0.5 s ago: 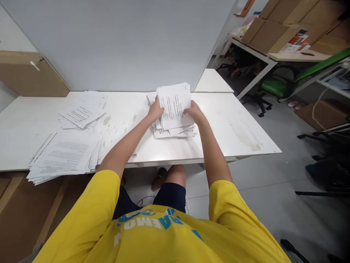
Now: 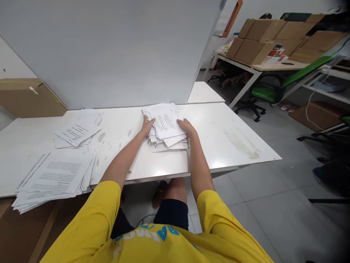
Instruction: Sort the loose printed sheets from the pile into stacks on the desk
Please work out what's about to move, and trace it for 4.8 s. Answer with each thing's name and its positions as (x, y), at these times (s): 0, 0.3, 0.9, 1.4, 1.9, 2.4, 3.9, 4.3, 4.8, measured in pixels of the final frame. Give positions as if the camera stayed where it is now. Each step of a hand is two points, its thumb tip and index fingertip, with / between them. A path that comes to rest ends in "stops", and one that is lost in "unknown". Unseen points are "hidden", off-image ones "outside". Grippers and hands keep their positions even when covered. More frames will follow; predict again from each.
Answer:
printed sheet bundle with dense text: (57, 174) (57, 174) (69, 176) (89, 195) (96, 195) (87, 196) (88, 191) (88, 200) (83, 200)
right hand: (179, 119)/(181, 119) (174, 121)/(181, 119) (101, 189)/(104, 174) (98, 206)/(100, 201) (110, 199)/(113, 191) (104, 199)/(107, 191) (105, 193)/(109, 184) (103, 203)/(110, 190) (99, 205)/(103, 194)

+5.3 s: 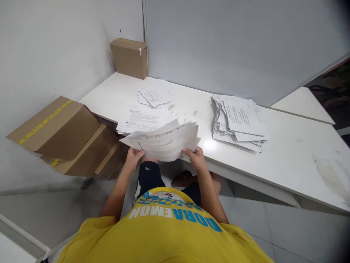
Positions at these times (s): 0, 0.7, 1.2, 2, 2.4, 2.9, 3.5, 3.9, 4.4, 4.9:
printed sheet bundle with dense text: (163, 142) (261, 146) (246, 143) (218, 165) (208, 156) (206, 154) (206, 153) (205, 154) (235, 157) (252, 108)
left hand: (146, 149)/(144, 142) (239, 145)/(232, 143) (231, 143)/(226, 134) (213, 157)/(208, 156) (194, 150)/(187, 146) (188, 141)/(184, 136) (193, 140)/(198, 132) (195, 140)/(197, 132) (196, 133)/(197, 126) (195, 137)/(197, 129)
right hand: (183, 149)/(183, 147) (259, 155)/(260, 154) (262, 149)/(263, 142) (246, 172)/(239, 166) (230, 161)/(227, 155) (229, 157)/(226, 153) (228, 156)/(225, 152) (230, 158)/(226, 153) (264, 168)/(263, 159) (252, 113)/(261, 110)

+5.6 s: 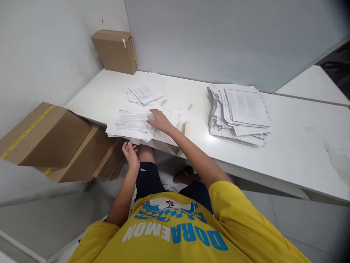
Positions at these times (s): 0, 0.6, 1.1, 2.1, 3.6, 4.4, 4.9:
printed sheet bundle with black header marks: (133, 122) (140, 122) (137, 126) (138, 122) (273, 127) (257, 142) (236, 167)
left hand: (129, 143)/(128, 144) (127, 130)/(127, 132) (128, 129)/(129, 131) (124, 130)/(130, 134) (231, 130)/(229, 129) (230, 132)/(227, 130) (224, 148)/(222, 146)
right hand: (148, 121)/(149, 112) (155, 112)/(152, 110) (150, 120)/(153, 113) (159, 116)/(157, 111) (253, 144)/(264, 141) (250, 151)/(253, 150) (243, 181)/(238, 172)

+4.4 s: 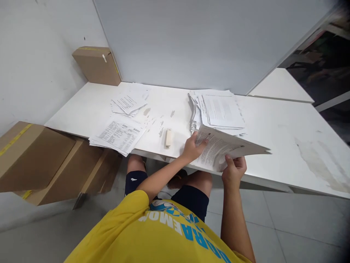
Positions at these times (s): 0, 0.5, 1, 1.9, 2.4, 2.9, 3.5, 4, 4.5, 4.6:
printed sheet bundle with black header marks: (227, 148) (209, 172) (172, 192) (194, 171) (190, 160) (190, 163) (189, 160) (189, 160) (247, 141) (255, 114)
left hand: (206, 139)/(204, 136) (200, 156)/(200, 153) (154, 152)/(169, 143) (165, 163)/(167, 160) (165, 151)/(165, 142) (165, 146)/(165, 135) (158, 149)/(171, 141) (159, 149)/(171, 141) (162, 149)/(170, 139) (163, 150)/(171, 139)
right hand: (227, 155)/(230, 153) (222, 186)/(218, 177) (189, 193)/(183, 182) (199, 180)/(204, 171) (188, 170)/(193, 161) (188, 172)/(193, 162) (185, 170)/(191, 162) (185, 170)/(190, 162) (226, 157)/(231, 151) (239, 136)/(243, 129)

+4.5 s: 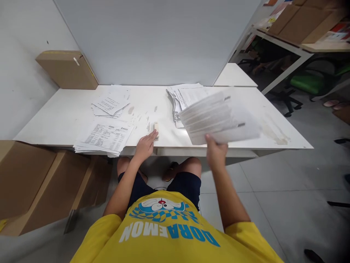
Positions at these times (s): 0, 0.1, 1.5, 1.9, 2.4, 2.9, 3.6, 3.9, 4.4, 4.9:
printed sheet bundle with black header marks: (218, 118) (219, 96) (196, 103) stops
printed sheet bundle with tables: (106, 137) (106, 137) (132, 150) (152, 147) (170, 164) (191, 156) (182, 154) (180, 151) (181, 150) (180, 148)
left hand: (152, 142)/(158, 132) (153, 143)/(159, 132) (136, 169)/(142, 161) (133, 169)/(126, 157) (157, 167)/(149, 143) (167, 153)/(168, 149) (158, 146)/(148, 135) (156, 144)/(147, 133) (156, 142)/(150, 131) (155, 138)/(153, 128)
right hand: (206, 135)/(208, 130) (212, 116)/(214, 111) (138, 157)/(137, 150) (151, 161)/(157, 147) (187, 161)/(182, 155) (198, 160)/(200, 154) (182, 163)/(186, 153) (180, 160)/(183, 152) (181, 159)/(183, 151) (180, 157)/(181, 152)

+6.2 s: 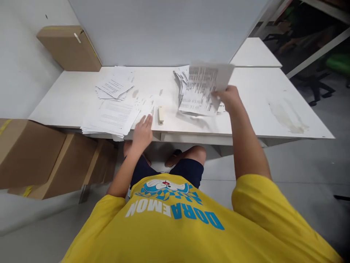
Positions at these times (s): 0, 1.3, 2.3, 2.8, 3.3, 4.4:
printed sheet bundle with letter text: (113, 115) (128, 127) (128, 119) (131, 113) (136, 161) (156, 163)
left hand: (148, 129)/(151, 116) (129, 148)/(133, 140) (117, 114)/(110, 109) (118, 115)/(116, 112) (109, 135)/(113, 118) (132, 141)/(142, 134)
right hand: (217, 91)/(212, 94) (136, 125)/(136, 122) (147, 112)/(144, 107) (145, 107)/(145, 107) (149, 144)/(144, 142) (164, 142)/(163, 140)

